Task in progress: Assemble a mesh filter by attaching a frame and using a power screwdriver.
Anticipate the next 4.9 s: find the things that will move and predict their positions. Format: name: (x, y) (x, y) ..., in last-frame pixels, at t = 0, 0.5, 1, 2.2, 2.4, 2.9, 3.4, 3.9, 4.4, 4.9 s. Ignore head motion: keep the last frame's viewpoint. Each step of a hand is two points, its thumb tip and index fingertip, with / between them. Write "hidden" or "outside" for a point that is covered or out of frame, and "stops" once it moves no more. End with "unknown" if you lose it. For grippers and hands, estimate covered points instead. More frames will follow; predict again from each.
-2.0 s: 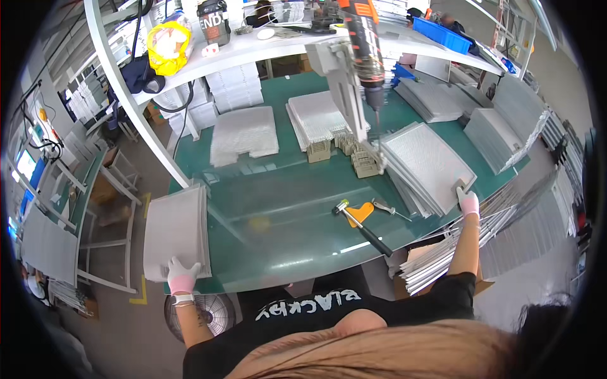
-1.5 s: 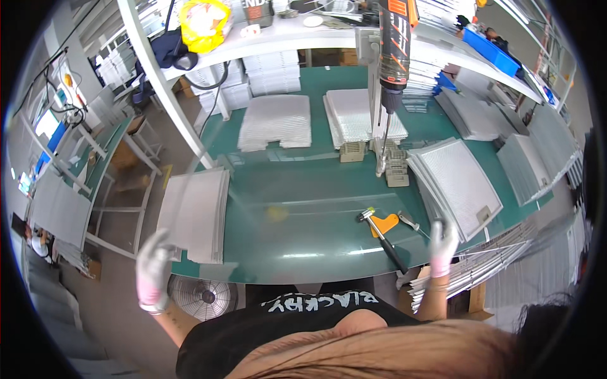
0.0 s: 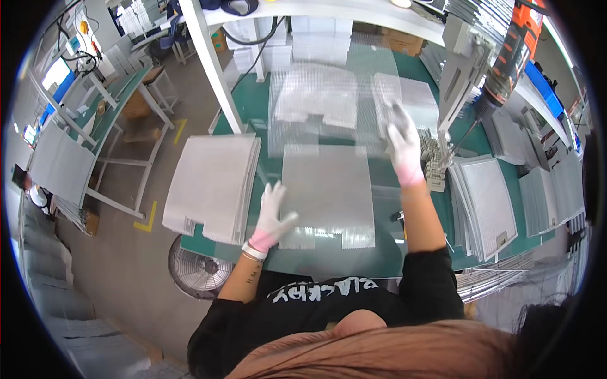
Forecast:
notched metal mesh sheet: (330, 102) (330, 192) (330, 193) (332, 191) (332, 191) (332, 191) (332, 191) hidden hidden hidden
shiny notched metal mesh sheet: (414, 102) (414, 102) (414, 102) (421, 106) (414, 104) (408, 93) (331, 142) (334, 186) (329, 193) (332, 193)
left hand: (297, 216)/(284, 188) (300, 223)/(280, 202) (298, 221)/(278, 199) (290, 237)/(279, 209) (291, 241)/(280, 213) (290, 246)/(281, 219) (312, 210)/(310, 193) (308, 224)/(289, 194) (303, 224)/(289, 197) (302, 224)/(305, 194)
right hand: (390, 126)/(393, 105) (370, 225)/(377, 205) (365, 226)/(376, 206) (404, 125)/(415, 126) (397, 127)/(411, 128) (408, 103)/(428, 105) (339, 244)/(366, 202) (371, 225)/(391, 195) (364, 226)/(376, 203) (403, 152)/(407, 142)

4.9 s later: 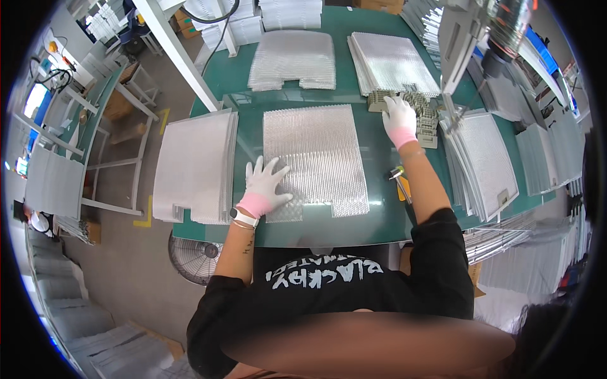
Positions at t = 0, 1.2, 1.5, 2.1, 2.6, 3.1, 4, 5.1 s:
shiny notched metal mesh sheet: (314, 161) (311, 192) (314, 194) (314, 200) (314, 197) (312, 198) (312, 203) (317, 177)
grey plastic latch: hidden (313, 273) (300, 275) (321, 277) (321, 267) (322, 265) (322, 265) (334, 227)
left hand: (288, 197)/(286, 166) (257, 239)/(265, 236) (278, 240)/(283, 237) (277, 254)/(284, 249) (305, 256)/(309, 246) (307, 254)/(314, 252) (316, 276)/(326, 269) (326, 205)/(340, 195)
right hand: (384, 110)/(387, 99) (325, 267)/(327, 252) (310, 264)/(315, 254) (326, 266)/(324, 258) (333, 252)/(324, 249) (329, 253)/(322, 254) (326, 260)/(318, 259) (365, 237)/(362, 230)

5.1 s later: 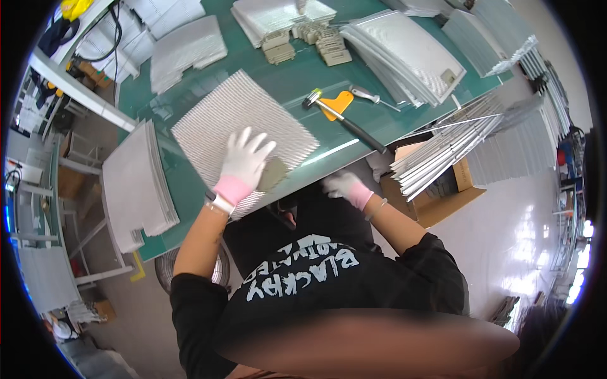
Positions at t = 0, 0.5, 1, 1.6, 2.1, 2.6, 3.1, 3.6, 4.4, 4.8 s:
shiny notched metal mesh sheet: (243, 137) (240, 131) (240, 131) (240, 131) (246, 146) (221, 103) (223, 119) (230, 115) (174, 60) (176, 4)
grey plastic latch: (273, 175) (273, 175) (273, 175) (273, 175) (246, 201) (227, 148) (237, 162) (245, 158) (212, 179) (203, 109)
aluminium frame strip: hidden (444, 135) (331, 194) (337, 192) (317, 183) (304, 168) (319, 171) (327, 172) (319, 174) (303, 122)
left hand: (263, 161)/(271, 144) (299, 236)/(304, 227) (178, 236)/(213, 226) (213, 204)/(186, 190) (288, 191)/(299, 179) (269, 121)/(274, 120) (276, 148)/(288, 138) (200, 184)/(190, 164) (149, 221)/(143, 211) (147, 152)/(137, 143)
right hand: (327, 181)/(323, 176) (373, 151)/(372, 150) (418, 152)/(414, 157) (322, 72)/(316, 82) (311, 182)/(307, 157) (303, 170)/(298, 148) (273, 121)/(272, 119) (293, 125)/(292, 123) (304, 96)/(319, 111) (288, 62)/(301, 68)

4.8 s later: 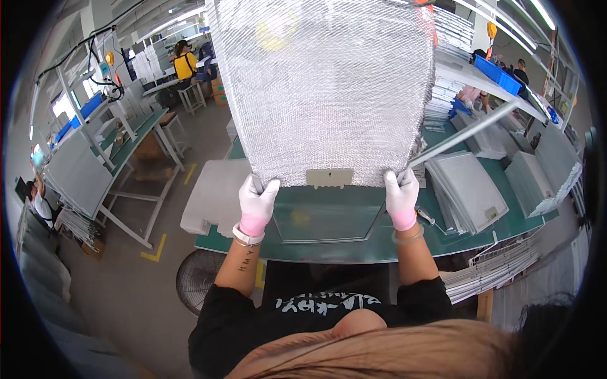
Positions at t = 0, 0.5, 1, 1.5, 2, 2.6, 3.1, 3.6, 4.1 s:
shiny notched metal mesh sheet: (327, 95) (329, 177) (325, 210) (326, 229) (326, 289) (320, 232) (320, 240) (326, 277) (323, 267)
grey plastic latch: (329, 177) (324, 226) (323, 239) hidden hidden hidden hidden (316, 233) (318, 230)
aluminium frame strip: (381, 213) (382, 208) (384, 210) (383, 201) (380, 252) (364, 201) (358, 202) (376, 240) (376, 227)
left hand: (276, 180)/(271, 170) (267, 196)/(264, 174) (275, 218)/(271, 203) (263, 229)/(268, 222) (325, 266)/(337, 242) (212, 243)/(264, 236) (268, 250)/(271, 247) (284, 255)/(298, 242) (280, 241)/(278, 236)
right hand: (386, 173)/(391, 180) (386, 188)/(386, 171) (377, 208)/(376, 200) (396, 202)/(394, 198) (399, 289)/(401, 285) (380, 215)/(381, 209) (391, 216)/(386, 217) (391, 272)/(393, 263) (388, 235)/(393, 226)

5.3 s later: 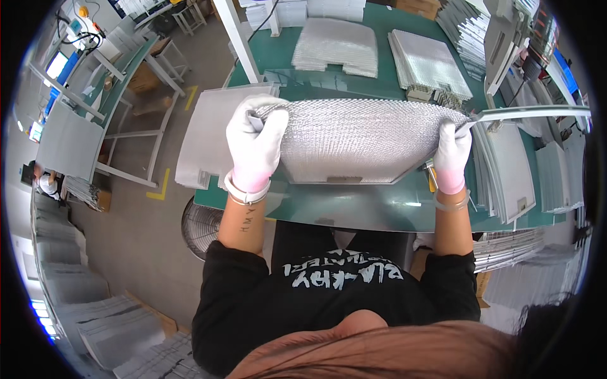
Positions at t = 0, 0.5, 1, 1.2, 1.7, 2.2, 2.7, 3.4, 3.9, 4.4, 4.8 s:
grey plastic latch: (344, 179) (347, 178) (355, 179) (351, 180) (349, 181) (340, 183) (343, 184) (346, 185) (352, 185) (353, 191) (359, 195)
aluminium frame strip: (419, 165) (422, 164) (438, 159) (434, 157) (434, 156) (438, 147) (427, 151) (433, 161) (434, 157) (430, 152) (432, 158)
orange plastic scraper: (432, 175) (432, 175) (432, 175) (442, 176) (452, 154) (345, 188) (304, 180) (448, 180) stops
left hand: (280, 109)/(279, 97) (296, 154)/(281, 124) (268, 126)/(261, 103) (265, 123)/(260, 102) (274, 119)/(270, 99) (289, 102)/(284, 101) (296, 102)/(293, 103) (274, 117)/(270, 106) (270, 117)/(266, 100) (259, 118)/(260, 101) (264, 118)/(265, 102)
right hand: (442, 116)/(438, 113) (440, 126)/(437, 120) (449, 183)/(445, 171) (449, 186)/(445, 173) (451, 166)/(456, 157) (362, 193)/(367, 191) (322, 182)/(322, 181) (435, 153)/(434, 126) (438, 133)/(457, 107) (443, 121)/(443, 119) (438, 129)/(455, 95)

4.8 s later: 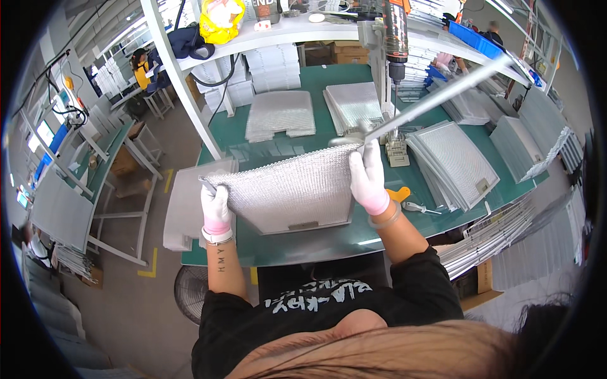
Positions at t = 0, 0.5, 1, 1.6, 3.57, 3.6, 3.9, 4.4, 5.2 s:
shiny notched metal mesh sheet: (292, 189) (307, 196) (307, 208) (298, 209) (292, 201) (291, 201) (286, 202) (287, 202) (278, 182)
grey plastic latch: (303, 226) (317, 227) (312, 229) (303, 232) (292, 233) (292, 233) (290, 232) (291, 233) hidden
aluminium frame strip: (356, 180) (371, 193) (369, 201) (357, 211) (351, 207) stops
black-handled mallet: (393, 216) (393, 216) (393, 216) (393, 216) (393, 216) (393, 216) (393, 216) (393, 216) (412, 197)
left hand: (223, 183)/(222, 171) (245, 184)/(243, 171) (261, 193)/(256, 189) (260, 195)/(256, 190) (264, 180)/(230, 168) (264, 179)/(232, 167) (240, 182)/(229, 166) (250, 183)/(237, 167) (357, 188)/(374, 173)
right hand: (352, 155)/(357, 124) (374, 169)/(365, 143) (368, 178)/(338, 168) (330, 183)/(298, 180) (318, 179)/(279, 163) (316, 178)/(278, 162) (312, 174)/(274, 163) (314, 179)/(278, 168) (418, 224)/(420, 199)

